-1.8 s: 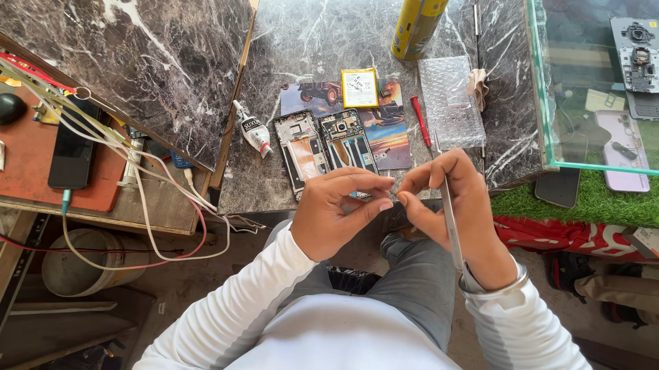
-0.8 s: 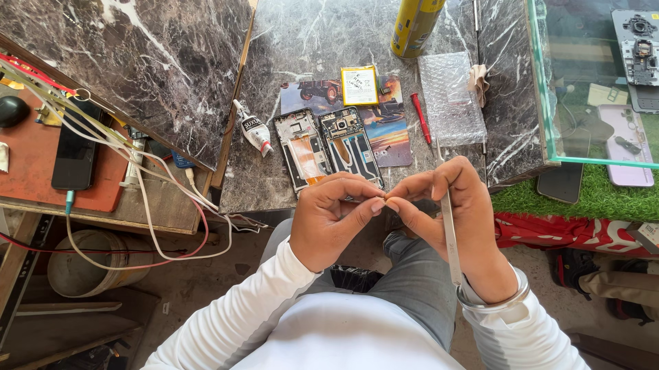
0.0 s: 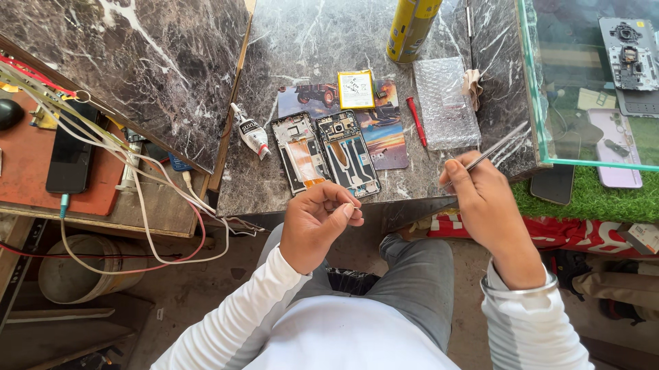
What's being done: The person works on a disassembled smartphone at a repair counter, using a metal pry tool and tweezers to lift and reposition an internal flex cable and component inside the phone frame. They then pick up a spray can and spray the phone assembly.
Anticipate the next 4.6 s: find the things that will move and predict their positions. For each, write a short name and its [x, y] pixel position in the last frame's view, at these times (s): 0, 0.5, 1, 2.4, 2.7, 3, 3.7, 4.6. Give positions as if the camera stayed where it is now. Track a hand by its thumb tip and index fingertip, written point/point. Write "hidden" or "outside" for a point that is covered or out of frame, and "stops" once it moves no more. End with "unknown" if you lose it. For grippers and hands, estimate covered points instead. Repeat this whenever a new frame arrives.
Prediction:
metal tweezers: [486, 154] [447, 88] [452, 106] [423, 254] [431, 249] [450, 244] [463, 253] [429, 260]
small clear zip bag: hidden hidden hidden [389, 207] [389, 206] [387, 207] [378, 213] [381, 219]
left hand: [348, 207]/[349, 205] [337, 211]/[342, 207] [338, 210]/[341, 208] [370, 219]/[373, 212] [374, 224]/[379, 220] [375, 228]/[378, 219] [376, 236]/[379, 231] [378, 246]/[377, 238]
right hand: [452, 159]/[445, 174] [447, 113]/[455, 92] [444, 116]/[450, 91] [382, 235]/[391, 209] [388, 230]/[392, 214] [394, 230]/[396, 218] [406, 239]/[412, 222] [394, 245]/[392, 221]

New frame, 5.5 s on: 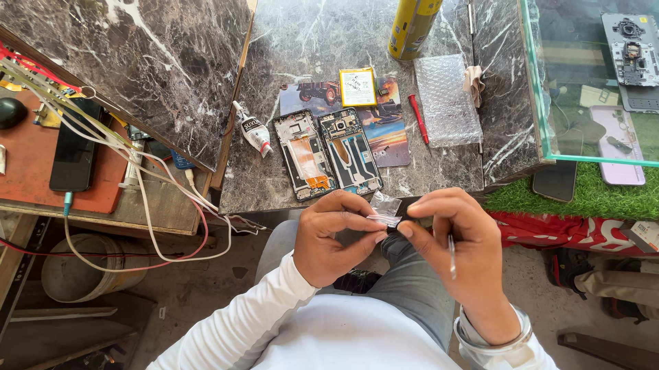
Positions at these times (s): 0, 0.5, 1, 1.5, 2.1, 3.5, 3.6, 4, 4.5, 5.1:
metal tweezers: [452, 253] [423, 273] [450, 266] [426, 268] [416, 258] [413, 213] [411, 216] [425, 212] [422, 204] [414, 225]
small clear zip bag: [385, 210] [388, 213] [388, 216] [383, 214] [383, 218] [372, 209] [374, 210] [375, 208] [373, 210] [371, 222]
left hand: [380, 237]/[381, 227] [382, 238]/[385, 225] [380, 232]/[375, 226] [379, 231]/[369, 206] [378, 232]/[366, 219] [366, 217]/[348, 200] [367, 218]/[351, 201] [364, 217]/[351, 200] [362, 207]/[363, 199] [366, 215]/[360, 213]
right hand: [403, 229]/[414, 212] [393, 239]/[399, 221] [419, 230]/[427, 220] [406, 237]/[410, 223] [403, 229]/[403, 213] [385, 205]/[383, 199] [384, 208]/[382, 195] [394, 200]/[387, 186] [389, 200]/[389, 197] [378, 221]/[381, 211]

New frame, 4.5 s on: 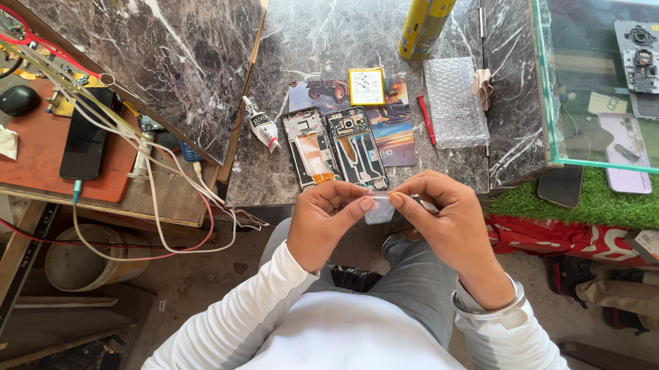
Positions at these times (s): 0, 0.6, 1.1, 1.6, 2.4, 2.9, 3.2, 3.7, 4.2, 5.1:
metal tweezers: [426, 205] [418, 225] [456, 201] [491, 179] outside [611, 263] [499, 245] [443, 217] [414, 213] [414, 210]
small clear zip bag: [378, 209] [375, 220] [395, 206] [434, 171] hidden hidden hidden hidden hidden hidden
phone frame with orange flex cables: [311, 148] [311, 148] [311, 148] [311, 148] [311, 148] [311, 148] [311, 148] [314, 149] [302, 143] [355, 191]
left hand: [366, 206]/[367, 198] [370, 214]/[364, 212] [358, 224]/[357, 196] [351, 246]/[354, 238] [350, 259]/[352, 251] [349, 238]/[349, 227] [313, 199]/[305, 183] [318, 165]/[310, 138] [296, 166]/[285, 147] [348, 199]/[339, 174]
right hand: [394, 199]/[394, 197] [383, 220]/[386, 210] [407, 196]/[404, 183] [454, 169]/[452, 155] outside [598, 242]/[596, 219] [496, 238]/[451, 223] [437, 206]/[408, 194] [395, 195]/[381, 183] [389, 191]/[393, 181]

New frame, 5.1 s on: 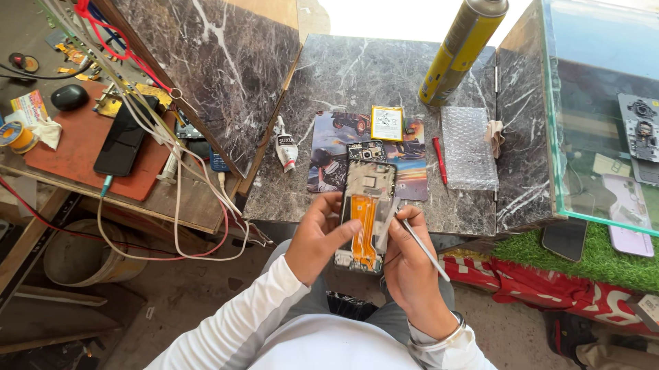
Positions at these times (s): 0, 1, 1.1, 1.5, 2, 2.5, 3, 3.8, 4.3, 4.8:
metal tweezers: [419, 244] [393, 267] [397, 267] [416, 262] [398, 282] [387, 293] [406, 294] [503, 215] [474, 196] [486, 205]
phone frame with orange flex cables: [366, 217] [341, 217] [343, 219] [343, 225] [336, 230] [340, 236] [338, 249] [316, 230] [332, 195] [343, 166]
clear plastic film: [385, 218] [367, 217] [369, 219] [371, 219] [362, 231] [362, 247] [361, 253] [480, 158] [454, 161] [458, 166]
left hand: [356, 225]/[351, 200] [342, 225]/[336, 195] [343, 228]/[336, 198] [343, 235]/[341, 201] [343, 247]/[344, 212] [343, 260]/[361, 243] [338, 267]/[346, 231] [322, 253]/[344, 224] [335, 212]/[354, 186] [330, 154]/[364, 159]
right hand: [397, 222]/[401, 213] [375, 235]/[392, 241] [377, 236]/[394, 243] [385, 238]/[405, 240] [371, 250]/[392, 258] [366, 264]/[382, 270] [388, 273]/[399, 273] [483, 174]/[506, 192] [470, 180]/[479, 180] [468, 185]/[480, 183]

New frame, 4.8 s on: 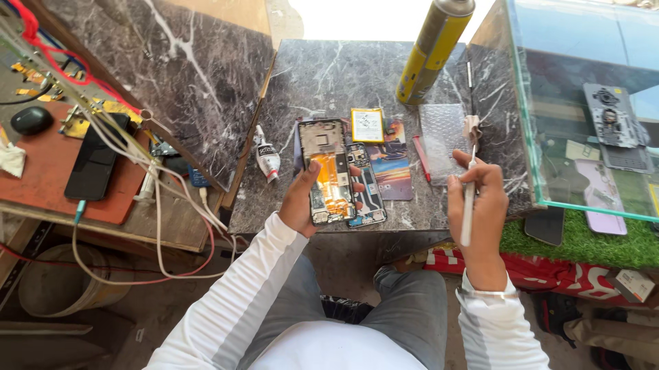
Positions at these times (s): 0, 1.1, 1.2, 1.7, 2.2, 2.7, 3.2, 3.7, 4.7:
metal tweezers: [470, 197] [379, 197] [378, 197] [375, 197] [372, 199] [370, 192] [372, 192] [375, 196] [400, 235]
phone frame with orange flex cables: [327, 171] [343, 178] [344, 177] [345, 178] [346, 179] [346, 177] [346, 177] [344, 176] [342, 174]
right hand: [451, 179]/[463, 176] [357, 175]/[373, 174] [355, 176]/[371, 177] [356, 176]/[373, 174] [353, 173]/[369, 175] [351, 174]/[369, 166] [354, 174]/[370, 171] [359, 178]/[376, 175] [372, 218]/[393, 222]

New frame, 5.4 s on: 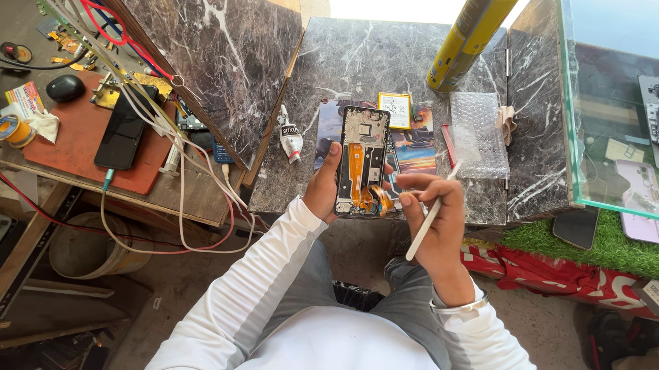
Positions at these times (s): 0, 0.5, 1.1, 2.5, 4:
metal tweezers: [433, 211] [396, 212] [402, 216] [466, 250] [399, 211]
right hand: [401, 197]/[422, 192] [379, 202]/[393, 203] [377, 202]/[398, 202] [439, 230]/[428, 207] [371, 195]/[389, 195]

